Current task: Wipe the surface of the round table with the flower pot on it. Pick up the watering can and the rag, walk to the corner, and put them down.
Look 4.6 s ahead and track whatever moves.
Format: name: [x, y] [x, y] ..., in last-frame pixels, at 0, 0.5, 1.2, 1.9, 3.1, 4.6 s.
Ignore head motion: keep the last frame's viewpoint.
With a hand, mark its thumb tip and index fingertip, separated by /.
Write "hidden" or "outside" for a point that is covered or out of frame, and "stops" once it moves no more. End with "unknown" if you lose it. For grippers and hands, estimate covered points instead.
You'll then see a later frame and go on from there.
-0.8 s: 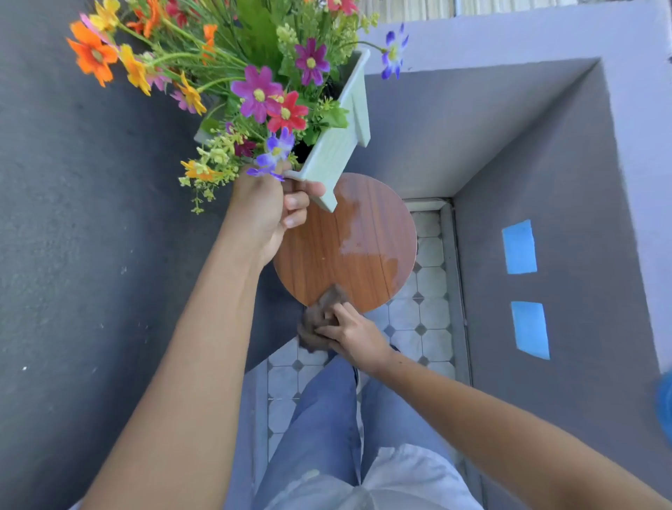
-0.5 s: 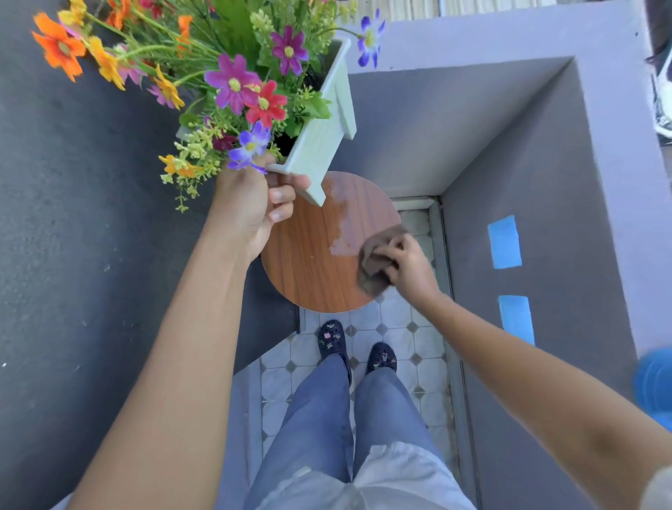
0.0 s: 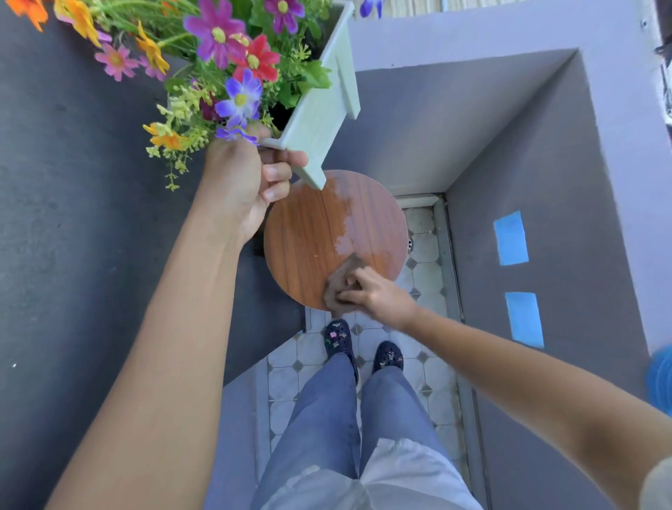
white planter with colorful flowers: [260, 68] [252, 58] [248, 58] [281, 133] [332, 235] [332, 235]
brown rag: [342, 285] [327, 267] [278, 270] [376, 276] [529, 353] outside
blue watering can: [662, 381] [662, 381] [662, 381] [662, 381] [662, 381] [592, 312]
left hand: [256, 143]/[263, 139] [248, 136]/[251, 130] [245, 128]/[245, 125] [297, 222]/[317, 207] [445, 322]/[443, 322] outside
right hand: [350, 306]/[341, 297] [330, 291]/[319, 281] [284, 295]/[271, 288] [382, 295]/[371, 282] [542, 356]/[535, 342] outside

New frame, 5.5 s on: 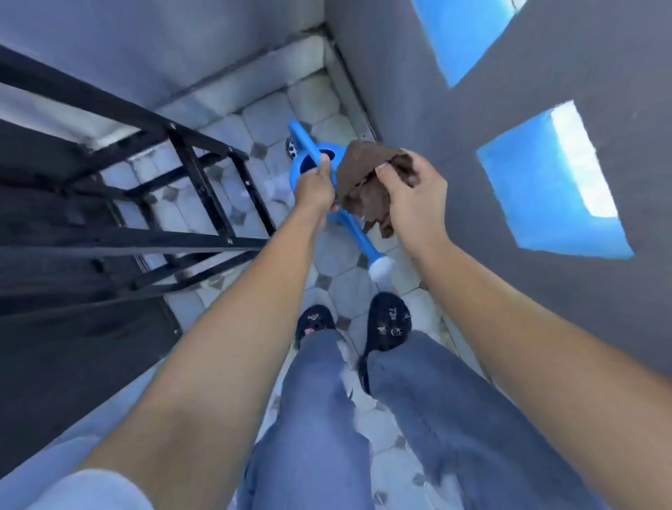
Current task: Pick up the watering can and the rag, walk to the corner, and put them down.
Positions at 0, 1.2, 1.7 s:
brown rag: [370, 183] [314, 157] [310, 164]
blue watering can: [318, 175] [309, 195] [309, 195]
left hand: [323, 156]/[339, 181] [296, 162]/[297, 168] [300, 180]/[289, 174]
right hand: [383, 170]/[383, 158] [326, 161]/[323, 143] [334, 193]/[322, 169]

